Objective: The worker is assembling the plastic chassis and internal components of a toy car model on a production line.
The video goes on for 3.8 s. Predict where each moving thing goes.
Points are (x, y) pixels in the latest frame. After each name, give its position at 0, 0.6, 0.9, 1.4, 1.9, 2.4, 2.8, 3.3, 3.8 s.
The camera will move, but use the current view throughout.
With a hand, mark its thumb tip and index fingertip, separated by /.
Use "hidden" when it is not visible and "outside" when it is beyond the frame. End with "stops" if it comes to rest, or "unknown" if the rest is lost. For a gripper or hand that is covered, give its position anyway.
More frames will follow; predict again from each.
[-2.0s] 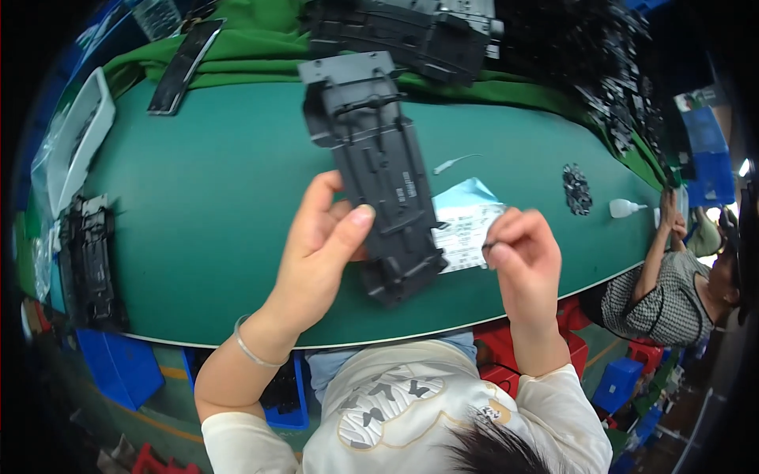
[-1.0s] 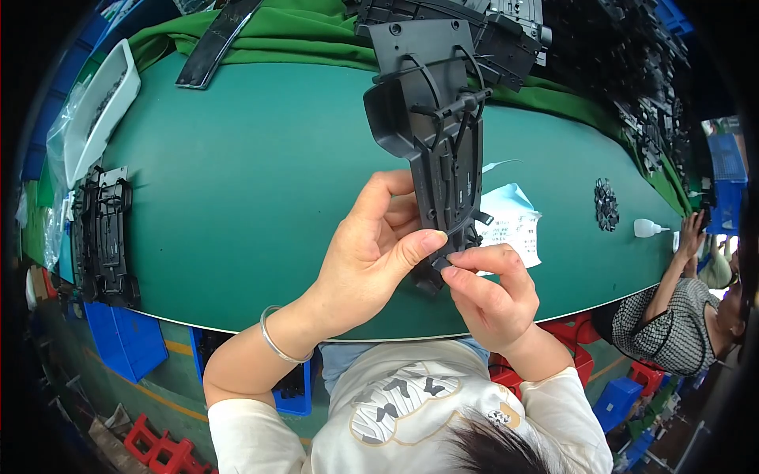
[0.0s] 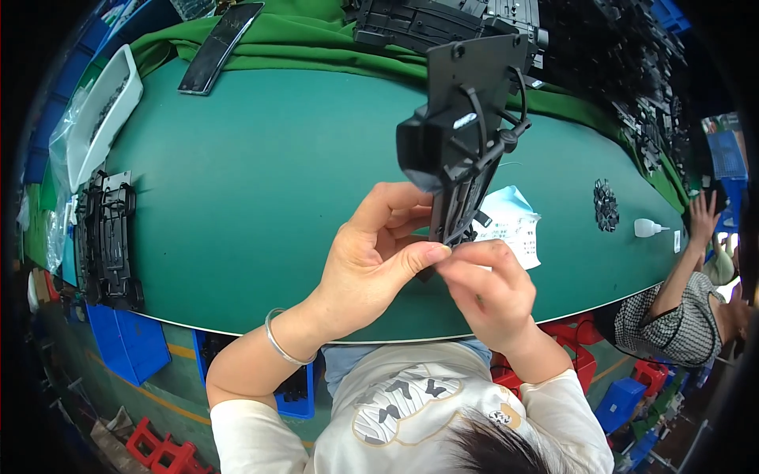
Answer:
black toy car chassis: (460, 160) (448, 170) (456, 177) (375, 143) (182, 230) stops
black toy car chassis: (427, 26) (427, 26) (427, 26) (427, 26) (427, 26) (476, 19) (506, 167) (421, 187) (439, 199)
small black mud flap: hidden hidden hidden hidden hidden hidden (576, 221) (520, 220) (518, 228)
left hand: (439, 256)/(435, 203) (438, 265)/(429, 197) (441, 267)/(430, 202) (349, 194)/(335, 145) (166, 162)/(162, 139) (391, 23)/outside (438, 182)/(434, 158) (425, 181)/(431, 168) (427, 192)/(432, 181)
right hand: (450, 279)/(452, 264) (445, 262)/(444, 272) (442, 263)/(441, 274) (529, 231)/(531, 226) (598, 221)/(603, 214) (602, 217)/(600, 209) (581, 222)/(574, 211) (525, 218)/(520, 210) (526, 231)/(527, 223)

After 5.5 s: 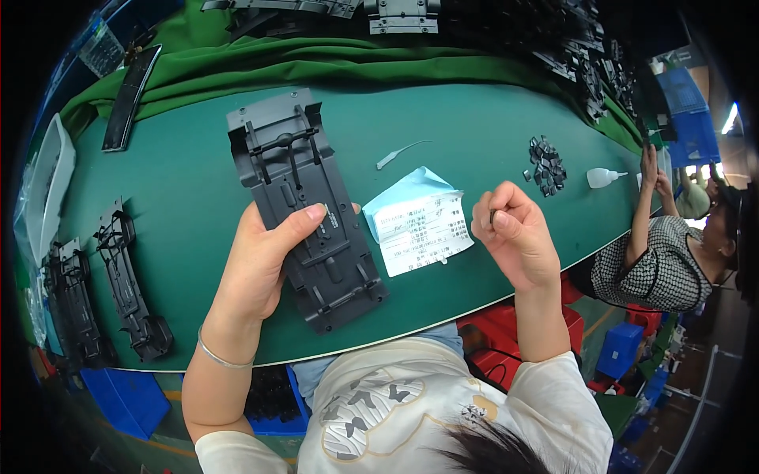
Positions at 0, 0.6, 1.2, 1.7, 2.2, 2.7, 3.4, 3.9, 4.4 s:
black toy car chassis: hidden (315, 202) (312, 200) (311, 199) (310, 198) (311, 196) (323, 194) (316, 208) (294, 209)
small black mud flap: (493, 217) (437, 250) (406, 257) (403, 258) (401, 256) (398, 253) (394, 253) (393, 245) (389, 246)
right hand: (497, 221)/(495, 207) (441, 264)/(441, 262) (417, 270)/(411, 266) (415, 271)/(407, 264) (414, 271)/(407, 262) (411, 276)/(402, 260) (409, 275)/(398, 257) (401, 252)/(403, 263) (394, 253)/(394, 265)

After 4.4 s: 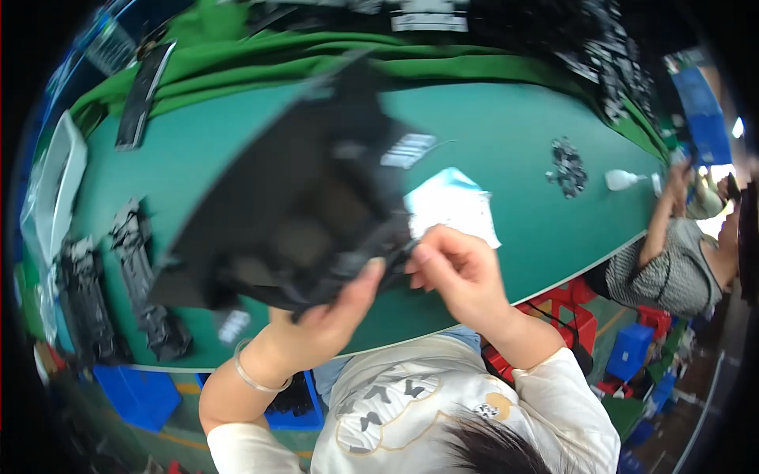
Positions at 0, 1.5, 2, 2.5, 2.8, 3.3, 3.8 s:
black toy car chassis: (314, 213) (305, 198) (306, 197) (307, 195) (307, 195) (303, 199) (305, 201)
small black mud flap: (409, 249) (395, 229) (396, 228) (397, 226) (398, 226) (390, 229) (385, 236)
small black mud flap: hidden (472, 218) (471, 214) (475, 213) (486, 212) (505, 219) (379, 300)
left hand: (365, 272)/(371, 229) (333, 211)/(339, 179) unknown
right hand: (414, 256)/(414, 268) (480, 221)/(485, 214) (481, 217)/(484, 212) (481, 222)/(491, 220) (491, 218)/(501, 216) (516, 220)/(503, 212) (395, 313)/(384, 307)

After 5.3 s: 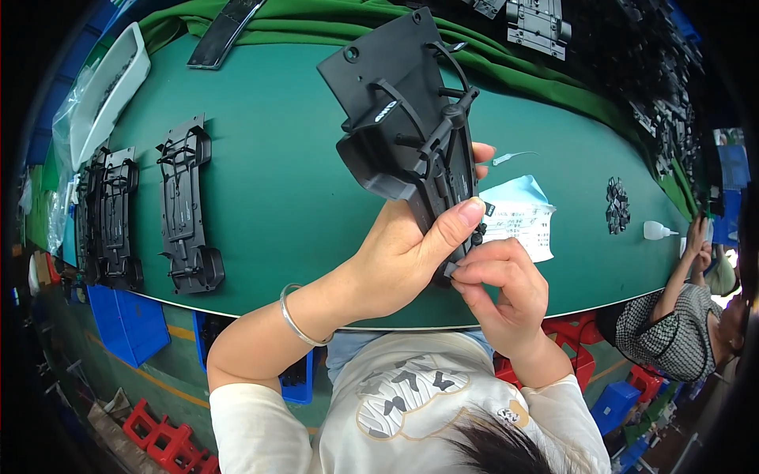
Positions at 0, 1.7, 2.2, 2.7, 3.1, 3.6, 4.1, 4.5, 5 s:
black toy car chassis: hidden (425, 156) (428, 158) (415, 154) (402, 176) (326, 138) (325, 130) (357, 134) (371, 143)
small black mud flap: hidden (479, 200) (476, 199) (474, 193) (484, 188) (439, 137) (433, 132) (462, 165) (469, 172)
small black mud flap: hidden (449, 267) hidden hidden hidden hidden hidden (487, 245) (496, 250)

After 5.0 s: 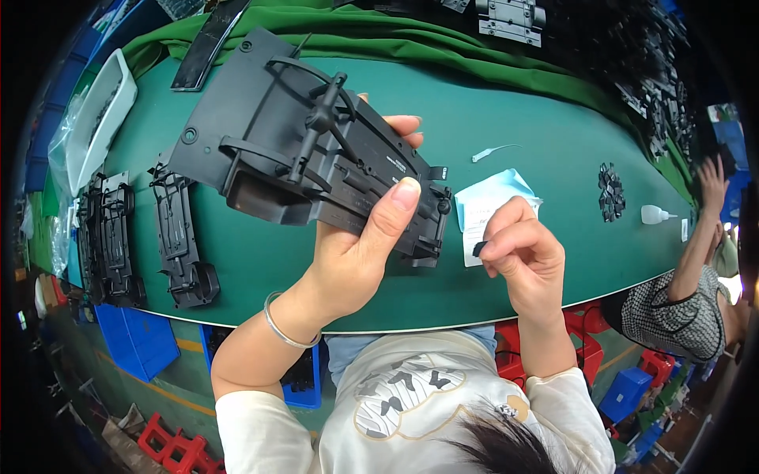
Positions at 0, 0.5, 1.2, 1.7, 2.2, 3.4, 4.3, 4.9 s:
black toy car chassis: (338, 154) (340, 164) (341, 179) (350, 189) (351, 195) (354, 201) (352, 199) (125, 200)
small black mud flap: (479, 249) (451, 252) (430, 256) hidden hidden hidden hidden hidden
left hand: (412, 187)/(378, 104) (436, 209)/(394, 108) (444, 221)/(394, 107) (456, 229)/(429, 135) (459, 235)/(429, 138) (449, 226)/(419, 141) (445, 221)/(404, 125) (174, 173)/(172, 140)
right hand: (487, 256)/(480, 254) (467, 255)/(468, 236) (444, 263)/(444, 247) unknown

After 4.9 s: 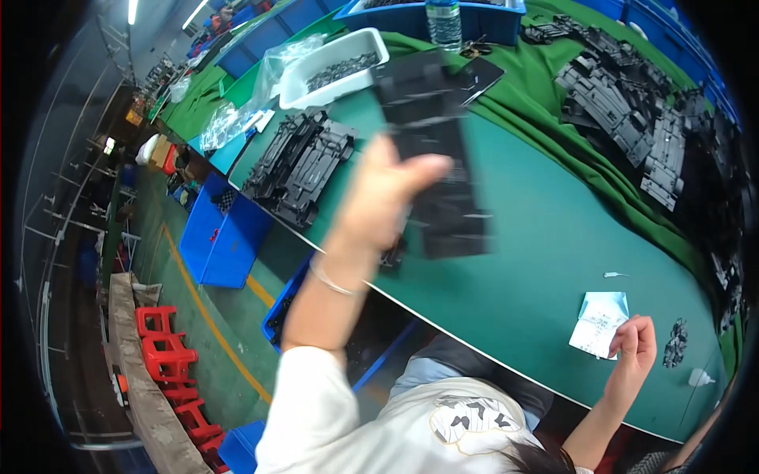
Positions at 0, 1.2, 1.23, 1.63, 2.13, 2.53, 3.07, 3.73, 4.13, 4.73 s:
black toy car chassis: (433, 160) (324, 190) stops
black toy car chassis: hidden (541, 219) (535, 224) (537, 252) (553, 260) (551, 262) (548, 275) (559, 248) (551, 252) (552, 265)
left hand: (446, 169)/(443, 146) (571, 245)/(574, 227) (557, 251)/(560, 233) (539, 267)/(539, 254) (549, 239)/(564, 267) (551, 261)/(561, 274) (549, 280)/(566, 274) (563, 285)/(572, 269) (555, 284)/(560, 276) (559, 287)/(559, 285)
right hand: (628, 322)/(620, 332) (599, 294)/(609, 260) (614, 306)/(623, 278) (673, 363)/(674, 360) (681, 360)/(681, 361) (600, 334)/(606, 328) (598, 324)/(596, 321) (576, 336)/(583, 326) (615, 337)/(618, 329) (609, 344)/(615, 334)

